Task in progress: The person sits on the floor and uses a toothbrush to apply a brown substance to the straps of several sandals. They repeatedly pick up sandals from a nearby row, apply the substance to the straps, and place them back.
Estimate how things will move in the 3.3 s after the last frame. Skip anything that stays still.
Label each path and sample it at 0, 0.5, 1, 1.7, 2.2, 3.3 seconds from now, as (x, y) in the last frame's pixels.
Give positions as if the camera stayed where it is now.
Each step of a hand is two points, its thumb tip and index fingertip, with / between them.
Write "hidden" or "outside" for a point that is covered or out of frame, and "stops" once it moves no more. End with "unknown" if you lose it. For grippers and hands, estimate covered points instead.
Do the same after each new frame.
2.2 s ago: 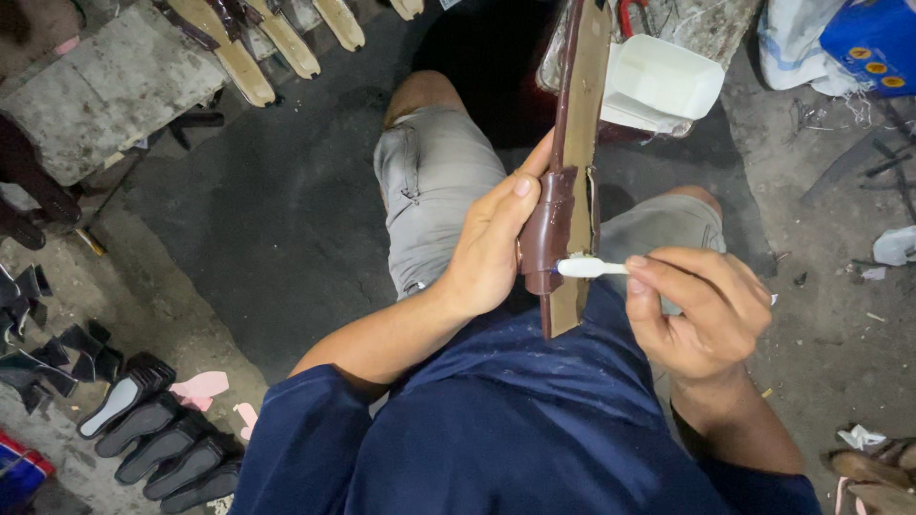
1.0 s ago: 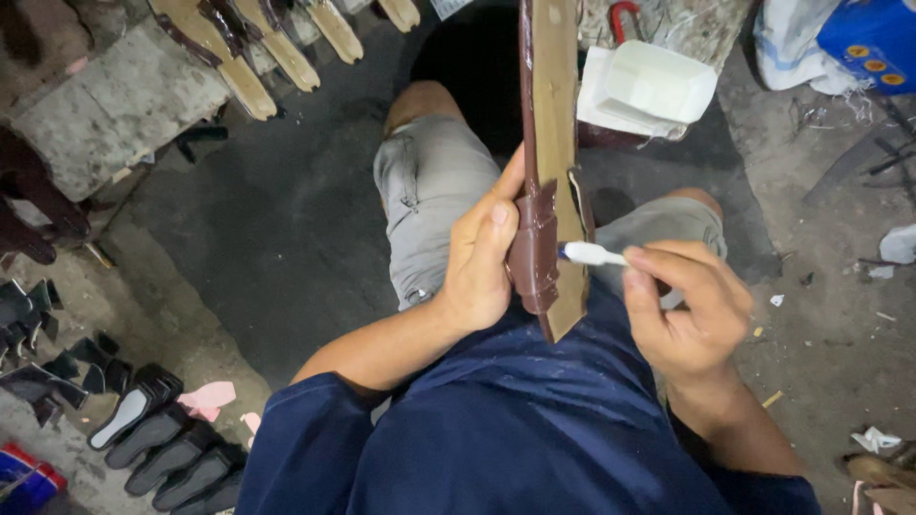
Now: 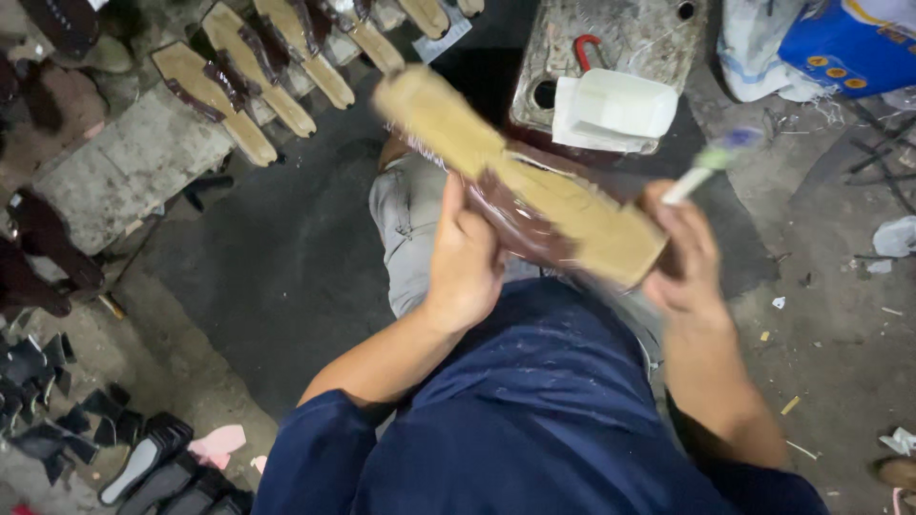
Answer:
white and blue toothbrush: (694, 177) (625, 174) (634, 119) (698, 185) (659, 264) outside
brown sandal with tan underside: (515, 179) (534, 207) (547, 181) (194, 161) (212, 146) (211, 166)
left hand: (482, 232)/(478, 147) (553, 300)/(529, 200) (523, 245)/(507, 134) (224, 159)/(145, 178) (232, 138)/(143, 149) (318, 280)/(302, 285)
right hand: (649, 224)/(615, 194) (638, 213)/(602, 159) (616, 157)/(590, 121) (690, 159)/(679, 163) (654, 162)/(619, 186) outside

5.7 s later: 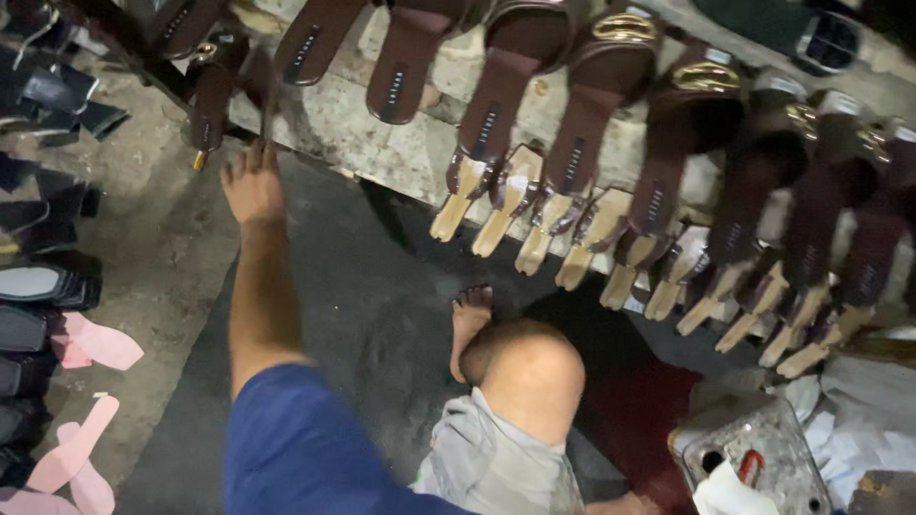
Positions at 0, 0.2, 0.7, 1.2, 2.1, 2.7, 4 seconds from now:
brown sandal with tan underside: (259, 93) (277, 195) (653, 487) outside outside outside outside
left hand: (269, 150)/(263, 124) (280, 224)/(270, 219) outside/(561, 510) outside outside outside outside
right hand: (722, 473)/(727, 480) (721, 491)/(727, 496) outside outside outside outside outside

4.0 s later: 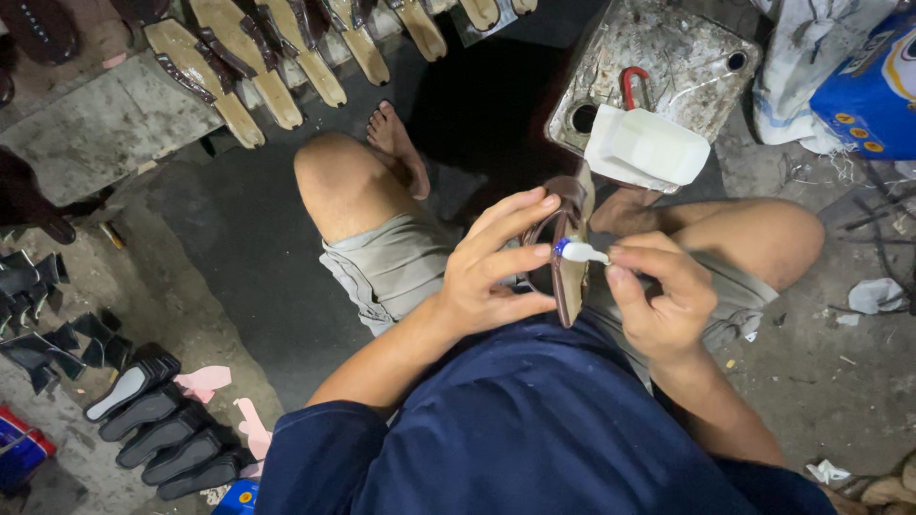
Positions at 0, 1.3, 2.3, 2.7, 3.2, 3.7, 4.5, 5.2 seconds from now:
white and blue toothbrush: (613, 260) (616, 264) (639, 262) (750, 168) (697, 153) (619, 251) (613, 240) (609, 248)
brown sandal with tan underside: (568, 243) (571, 278) (584, 308) (548, 263) (516, 244) (552, 265) (569, 289) (556, 257)
left hand: (561, 306)/(546, 244) (559, 330)/(548, 216) (559, 334)/(573, 222) (501, 202)/(529, 177) (488, 215)/(492, 168) (528, 254)/(513, 160) (552, 291)/(541, 182) (539, 248)/(505, 156)
right hand: (613, 264)/(620, 253) (618, 261)/(624, 255) (659, 261)/(651, 244) (745, 177)/(743, 155) (676, 146)/(676, 145) (620, 254)/(621, 239) (615, 243)/(615, 228) (610, 245)/(615, 238)

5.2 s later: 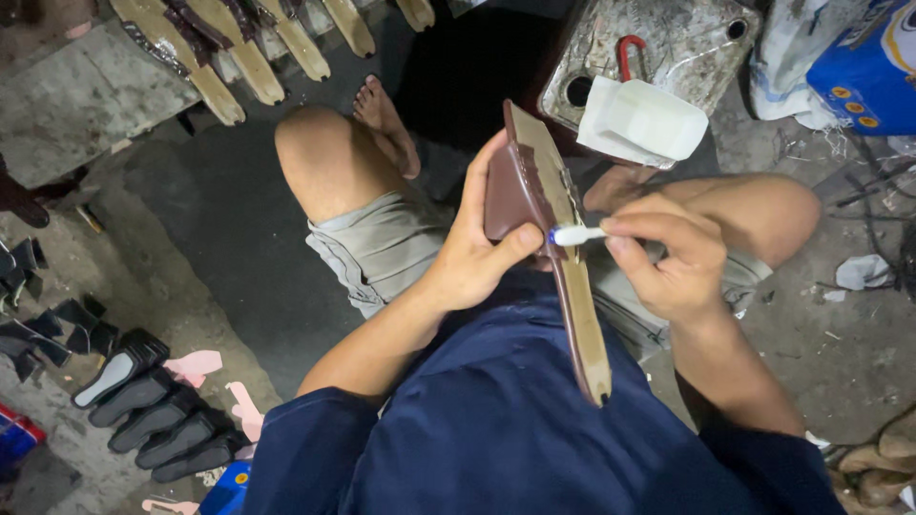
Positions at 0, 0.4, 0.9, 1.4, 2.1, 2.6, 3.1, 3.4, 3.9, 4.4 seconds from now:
white and blue toothbrush: (610, 233) (617, 249) (611, 245) (657, 329) (684, 146) (697, 174) (580, 247) (583, 262) (591, 273) (614, 253)
brown sandal with tan underside: (555, 243) (547, 227) (540, 223) (524, 194) (529, 166) (491, 187) (543, 211) (537, 195) (533, 189) (556, 216)
left hand: (538, 234)/(502, 139) (535, 221)/(481, 131) (529, 217)/(469, 131) (497, 180)/(455, 118) (544, 222)/(499, 141) (521, 212)/(465, 172) (543, 231)/(526, 233) (534, 221)/(529, 213) (538, 214)/(525, 190) (555, 253)/(547, 196)
right hand: (611, 231)/(616, 223) (623, 251)/(627, 242) (617, 247)/(623, 240) (608, 321)/(647, 287) (678, 156)/(681, 138) (703, 185)/(703, 172) (583, 256)/(576, 241) (587, 264)/(585, 254) (592, 277)/(592, 263) (616, 256)/(619, 243)

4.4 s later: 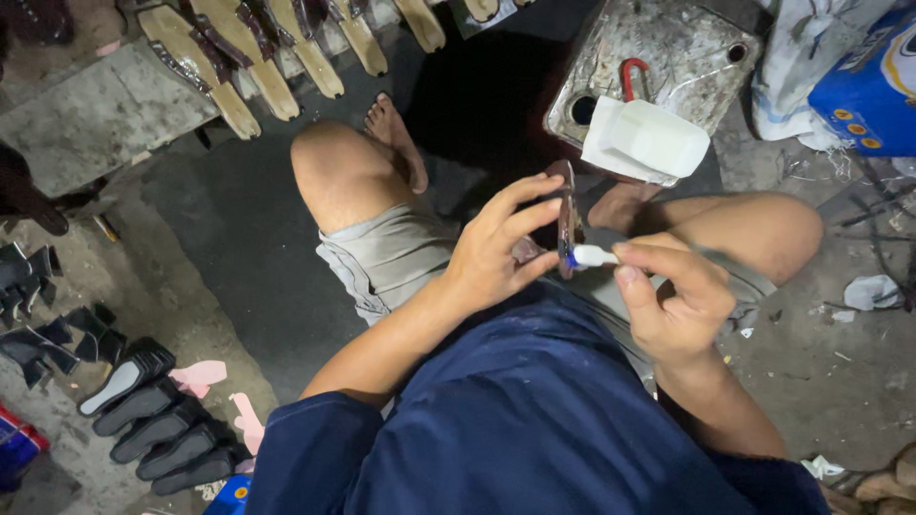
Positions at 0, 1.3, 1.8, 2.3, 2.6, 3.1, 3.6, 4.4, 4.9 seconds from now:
white and blue toothbrush: (621, 259) (686, 130) (655, 180) (613, 224) (604, 239) (605, 253) (598, 220) (703, 151) (607, 256)
brown sandal with tan underside: (564, 222) (574, 231) (573, 230) (561, 215) (562, 219) (561, 219) (547, 200) (512, 187) (553, 197)
left hand: (562, 259)/(555, 201) (533, 267)/(573, 191) (533, 256)/(576, 186) (520, 239)/(557, 172) (520, 245)/(557, 179) (520, 259)/(550, 192) (493, 207)/(533, 151) (473, 184)/(497, 139) (531, 237)/(536, 156)
right hand: (623, 261)/(627, 249) (675, 157)/(684, 139) (658, 183)/(667, 174) (616, 226)/(622, 216) (612, 237)/(618, 227) (621, 249)/(616, 241) (608, 224)/(608, 216) (692, 147)/(691, 143) (614, 255)/(613, 242)

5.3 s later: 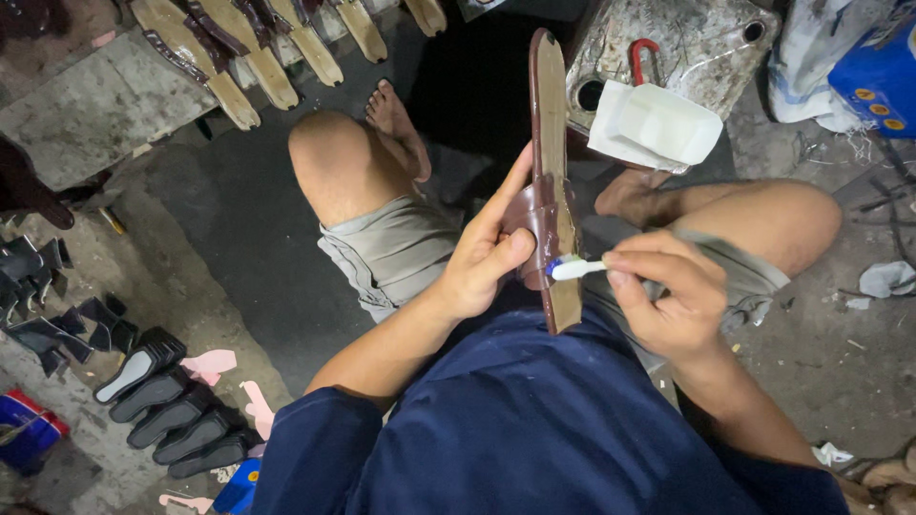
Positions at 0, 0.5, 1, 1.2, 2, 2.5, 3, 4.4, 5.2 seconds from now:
white and blue toothbrush: (608, 265) (620, 241) (616, 263) (617, 264) (661, 178) (552, 156) (463, 107) (432, 133) (473, 142)
brown sandal with tan underside: (551, 189) (565, 198) (547, 192) (546, 192) (517, 167) (473, 218) (372, 192) (216, 111) (216, 130)
left hand: (528, 239)/(532, 150) (537, 252)/(545, 163) (524, 237)/(528, 154) (522, 233)/(526, 150) (516, 255)/(494, 138) (529, 264)/(430, 158) (383, 258)/(262, 187) (255, 108)/(192, 126) (121, 254)/(76, 258)
right hand: (613, 262)/(617, 253) (629, 244)/(633, 234) (629, 264)/(629, 254) (625, 260)/(631, 256) (635, 203)/(617, 194) (575, 239)/(557, 157) (453, 125)/(435, 109) (415, 175)/(438, 170) (457, 172)/(465, 175)

